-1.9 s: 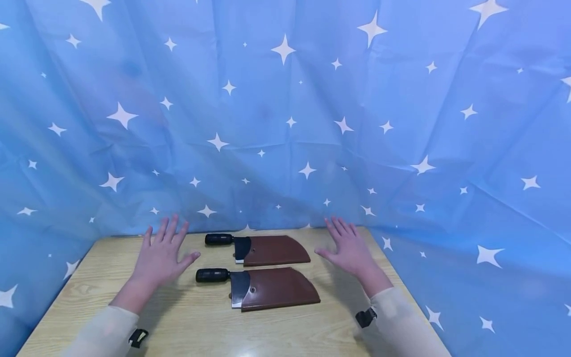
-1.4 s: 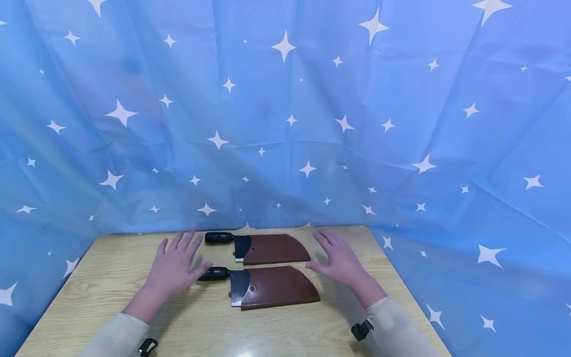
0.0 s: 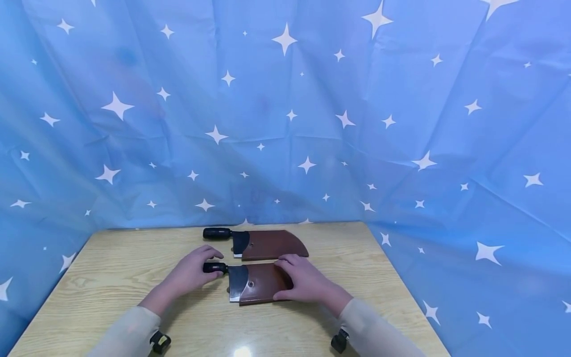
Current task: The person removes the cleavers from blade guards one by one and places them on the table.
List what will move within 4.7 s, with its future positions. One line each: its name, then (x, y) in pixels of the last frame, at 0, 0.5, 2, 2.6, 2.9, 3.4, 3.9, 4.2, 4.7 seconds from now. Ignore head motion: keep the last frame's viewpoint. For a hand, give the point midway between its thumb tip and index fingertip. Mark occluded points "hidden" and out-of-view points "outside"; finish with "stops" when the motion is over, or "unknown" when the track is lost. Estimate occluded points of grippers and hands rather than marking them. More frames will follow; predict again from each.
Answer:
black-handled cleaver: (239, 278) (240, 278) (238, 273) (239, 270) (239, 269) stops
brown leather blade guard: (276, 282) (274, 282) (274, 278) (276, 275) (276, 274) (275, 273) stops
right hand: (280, 280) (269, 283) (264, 278) (267, 276) (267, 275) (265, 274) (268, 273) stops

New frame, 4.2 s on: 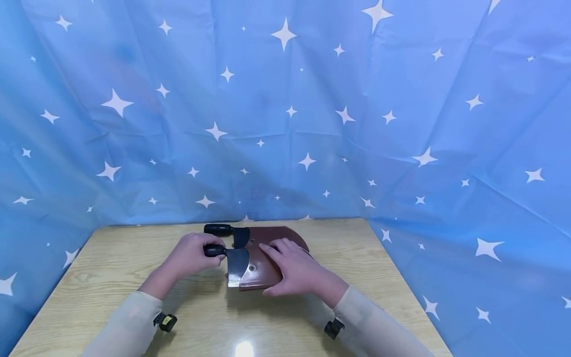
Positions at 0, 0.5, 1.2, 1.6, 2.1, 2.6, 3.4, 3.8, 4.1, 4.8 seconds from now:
black-handled cleaver: (238, 263) (237, 262) (234, 261) (234, 260) (231, 261) (229, 262) (227, 262) (226, 262) (224, 261) (220, 261)
brown leather blade guard: (277, 268) (278, 267) (282, 263) (284, 263) (285, 264) (289, 263) (293, 264) (295, 262) (297, 261) (303, 260)
left hand: (230, 255) (227, 254) (223, 249) (223, 249) (218, 249) (215, 249) (213, 250) (211, 249) (208, 249) (204, 249)
right hand: (268, 269) (270, 267) (271, 264) (276, 264) (277, 264) (281, 264) (285, 265) unknown

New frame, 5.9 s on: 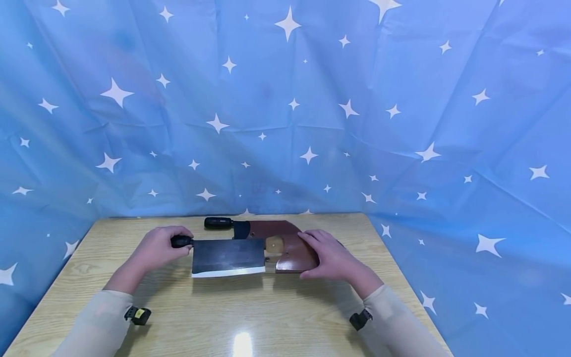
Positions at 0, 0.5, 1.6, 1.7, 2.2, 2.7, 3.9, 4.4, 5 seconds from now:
black-handled cleaver: (214, 255) (210, 256) (207, 266) (207, 268) (207, 271) stops
brown leather blade guard: (314, 254) (319, 255) (317, 265) (317, 266) (315, 271) (315, 271) (302, 274) stops
left hand: (198, 244) (194, 245) (193, 254) (192, 255) (192, 259) (193, 261) (219, 232) (231, 224) (238, 223)
right hand: (306, 254) (311, 256) (310, 266) (309, 267) (308, 272) (308, 273) (296, 243) (286, 233) (272, 235)

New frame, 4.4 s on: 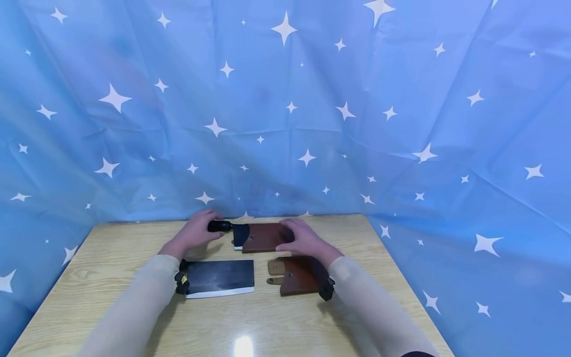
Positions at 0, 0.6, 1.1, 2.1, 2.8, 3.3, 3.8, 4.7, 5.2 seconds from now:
right hand: (285, 235) (271, 237) (267, 238) (267, 233) (268, 232) (268, 231) (269, 233) stops

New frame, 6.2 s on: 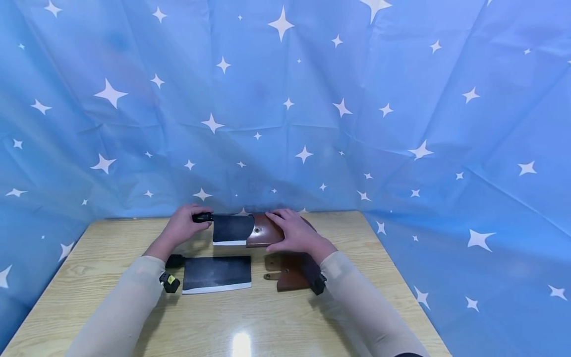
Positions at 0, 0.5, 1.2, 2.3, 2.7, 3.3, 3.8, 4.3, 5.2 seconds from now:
black-handled cleaver: (229, 227) (228, 227) (225, 228) (222, 227) (219, 227) (214, 231) (211, 233) (211, 235) (208, 238)
brown leather blade guard: (280, 229) (283, 229) (286, 230) (291, 229) (296, 229) (302, 228) (305, 230) (304, 232) (302, 235)
left hand: (218, 217) (215, 217) (212, 218) (208, 217) (205, 217) (201, 220) (197, 222) (197, 224) (196, 228)

